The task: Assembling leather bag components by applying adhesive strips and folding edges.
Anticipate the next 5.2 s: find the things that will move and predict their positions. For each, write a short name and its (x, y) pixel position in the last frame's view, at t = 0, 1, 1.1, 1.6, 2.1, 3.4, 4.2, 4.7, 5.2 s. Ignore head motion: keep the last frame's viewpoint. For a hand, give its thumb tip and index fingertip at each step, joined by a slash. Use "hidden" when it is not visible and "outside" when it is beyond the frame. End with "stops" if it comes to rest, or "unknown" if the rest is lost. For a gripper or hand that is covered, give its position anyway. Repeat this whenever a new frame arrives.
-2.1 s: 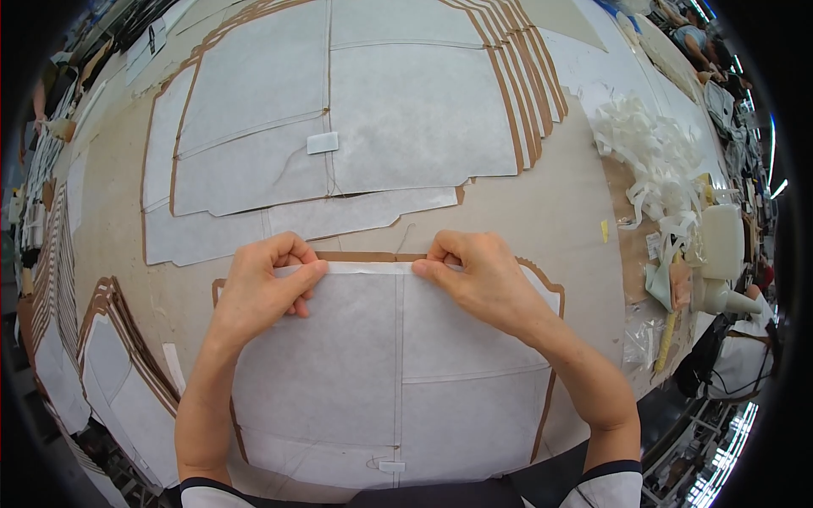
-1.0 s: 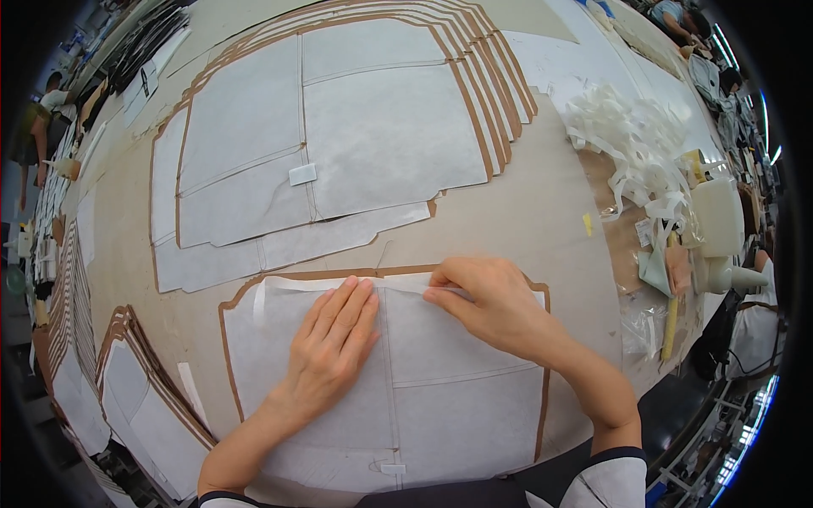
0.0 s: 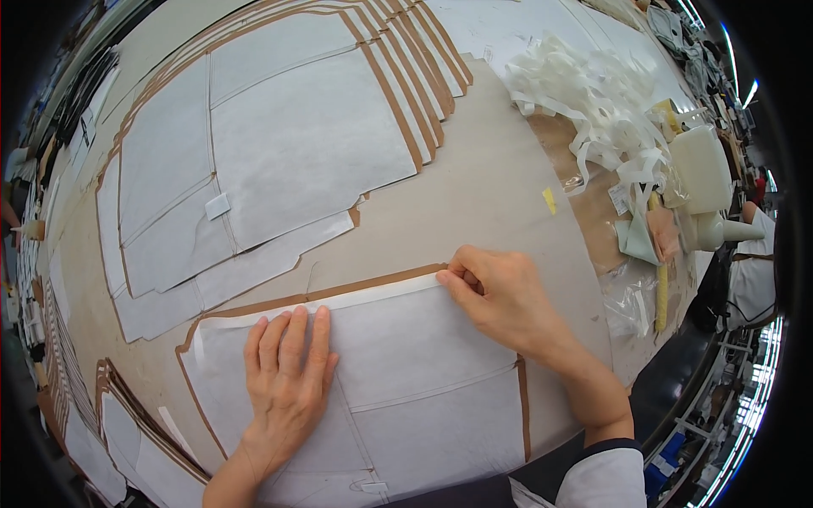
white-backed brown leather panel: (349, 404) (349, 404) (349, 404) (349, 404) (349, 404) (361, 397) (367, 381) (383, 407) (392, 418)
white adhesive strip: (323, 305) (319, 305) (322, 305) (325, 304) (318, 305) (320, 294) (320, 294) (333, 314) (326, 341)
left hand: (321, 357)/(319, 315) (428, 337)/(439, 291) (430, 335)/(442, 290) (439, 331)/(451, 287) (451, 334)/(478, 297) (217, 402)/(210, 387) (192, 341)/(218, 328) (251, 328)/(249, 321) (262, 360)/(260, 357)
right hand: (447, 276)/(460, 282) (481, 288)/(493, 293) (483, 287)/(494, 292) (496, 299)/(501, 302) (494, 293)/(500, 297) (438, 492)/(415, 490) (443, 485)/(429, 477) (475, 499)/(469, 493) (364, 365)/(329, 360)

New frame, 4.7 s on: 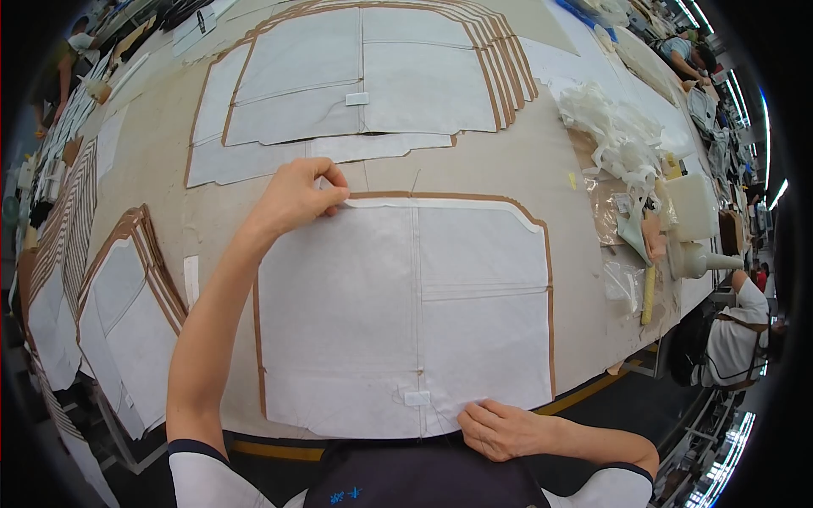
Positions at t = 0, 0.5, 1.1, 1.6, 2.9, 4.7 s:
white-backed brown leather panel: (417, 311) (420, 332) stops
white adhesive strip: (414, 203) (402, 221) (396, 224) (395, 224) (408, 221) (369, 225)
left hand: (341, 195)/(337, 193) (339, 223)/(334, 224) (325, 230)/(319, 229) (325, 224)/(316, 227) (299, 231)/(292, 240) (267, 278)/(265, 284)
right hand: (474, 435)/(471, 426) (425, 251)/(407, 228) (421, 255)/(401, 224) (417, 258)/(400, 226) (358, 258)/(339, 221) (313, 281)/(285, 250)

